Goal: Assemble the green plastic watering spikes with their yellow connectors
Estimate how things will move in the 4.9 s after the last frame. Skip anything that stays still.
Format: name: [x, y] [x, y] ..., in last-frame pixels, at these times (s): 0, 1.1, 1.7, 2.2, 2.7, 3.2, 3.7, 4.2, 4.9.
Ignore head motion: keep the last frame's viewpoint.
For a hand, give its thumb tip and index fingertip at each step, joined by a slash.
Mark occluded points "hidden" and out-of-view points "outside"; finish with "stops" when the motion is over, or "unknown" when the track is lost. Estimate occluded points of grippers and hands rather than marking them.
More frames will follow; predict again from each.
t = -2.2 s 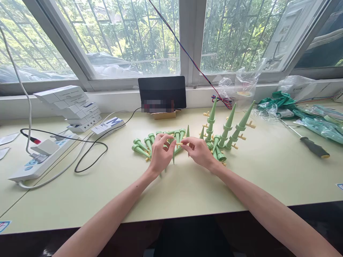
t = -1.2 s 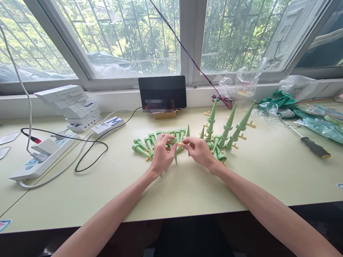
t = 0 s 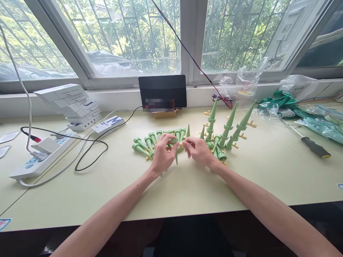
right hand: [183, 142]/[185, 150] [182, 142]/[182, 145] [182, 141]/[187, 151] [181, 142]/[183, 145] [182, 142]/[185, 149] [181, 144]/[182, 145] [182, 141]/[186, 152] [182, 144]/[182, 143] [183, 142]/[182, 144]

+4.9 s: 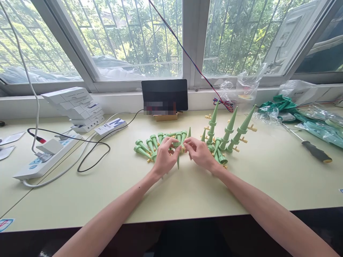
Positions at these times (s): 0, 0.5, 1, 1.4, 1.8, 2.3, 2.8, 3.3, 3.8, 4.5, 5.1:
left hand: [182, 146]/[181, 144] [182, 146]/[180, 144] [183, 148]/[182, 145] [184, 149]/[181, 144] [184, 151]/[180, 143] [186, 152]/[181, 144] stops

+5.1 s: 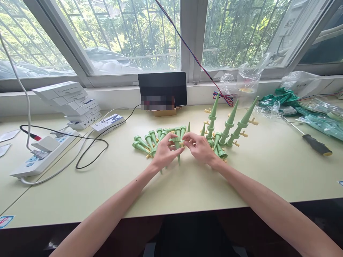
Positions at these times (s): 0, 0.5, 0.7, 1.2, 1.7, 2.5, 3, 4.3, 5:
green plastic watering spike: [178, 147] [178, 147] [178, 147] [177, 147] [177, 147] [177, 150] [175, 152] [178, 149] [172, 143]
left hand: [186, 148]/[179, 140] [186, 149]/[179, 141] [186, 148]/[179, 140] [186, 149]/[179, 140] [186, 149]/[179, 141] [183, 141]/[185, 138] [183, 142]/[186, 139] [178, 140]/[178, 138] [175, 139]/[173, 138]
right hand: [185, 142]/[182, 142] [185, 141]/[182, 143] [185, 142]/[183, 143] [185, 142]/[182, 143] [184, 142]/[182, 143] [183, 141]/[183, 142] [181, 142]/[181, 143] [184, 139]/[183, 141] [177, 151]/[183, 155]

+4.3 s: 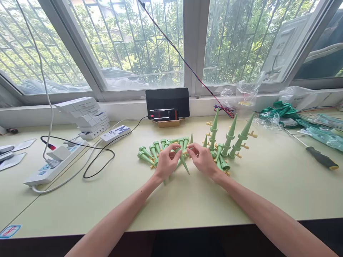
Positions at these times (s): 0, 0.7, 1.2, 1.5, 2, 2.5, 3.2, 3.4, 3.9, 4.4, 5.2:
green plastic watering spike: [182, 159] [177, 154] [178, 151] [180, 155] [177, 149] [178, 155] [176, 156] [176, 156] [171, 161] [135, 150] [190, 150]
small yellow connector: [185, 152] hidden hidden hidden hidden hidden hidden hidden hidden [138, 143] hidden
left hand: [183, 151]/[182, 149] [180, 150]/[177, 149] [181, 149]/[177, 146] [184, 151]/[180, 147] [182, 150]/[177, 144] [182, 157]/[178, 149] [179, 154]/[175, 150] [178, 153]/[174, 151] [170, 154]/[165, 151] [137, 143]/[132, 145] [183, 149]/[177, 161]
right hand: [188, 150]/[187, 151] [181, 161]/[187, 165] [182, 159]/[185, 163] [182, 159]/[185, 165] [179, 165]/[186, 171] [179, 169]/[181, 176] [180, 165]/[185, 171] [179, 165]/[187, 171] [184, 157]/[195, 165] [184, 158]/[196, 166] [190, 153]/[189, 153]

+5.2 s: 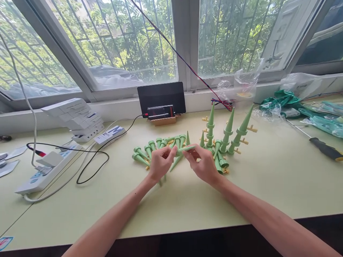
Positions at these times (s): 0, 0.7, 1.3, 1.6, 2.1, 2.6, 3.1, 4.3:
green plastic watering spike: [185, 149] [207, 125] [203, 129] [202, 131] stops
left hand: [177, 148]/[172, 161] [189, 167]/[177, 176] [190, 169]/[179, 180] [191, 170]/[179, 180] stops
right hand: [184, 153]/[184, 153] [205, 126]/[208, 127] [201, 127]/[206, 131] [201, 130]/[205, 133] [203, 129]/[204, 132] [204, 129]/[206, 132] [203, 132]/[206, 136] [198, 127]/[200, 127]

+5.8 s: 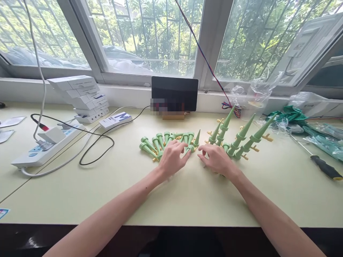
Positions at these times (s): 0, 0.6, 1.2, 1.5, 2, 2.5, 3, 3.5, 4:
green plastic watering spike: [189, 149] [187, 151] [186, 154] [186, 154] [186, 156] [189, 156] [187, 153] [186, 150] [170, 141]
left hand: [190, 151]/[189, 150] [187, 155]/[190, 149] [188, 157]/[191, 151] [188, 153]/[190, 149] [166, 134]/[166, 137] [166, 139]/[166, 144] [182, 141]/[181, 144] [186, 142]/[185, 137] [171, 128]/[171, 133]
right hand: [200, 153]/[199, 153] [201, 153]/[197, 154] [200, 156]/[196, 154] [199, 153]/[196, 153] [186, 163]/[181, 160] [187, 165]/[187, 164] [191, 160]/[188, 161] [189, 158]/[190, 158] [172, 166]/[167, 166]

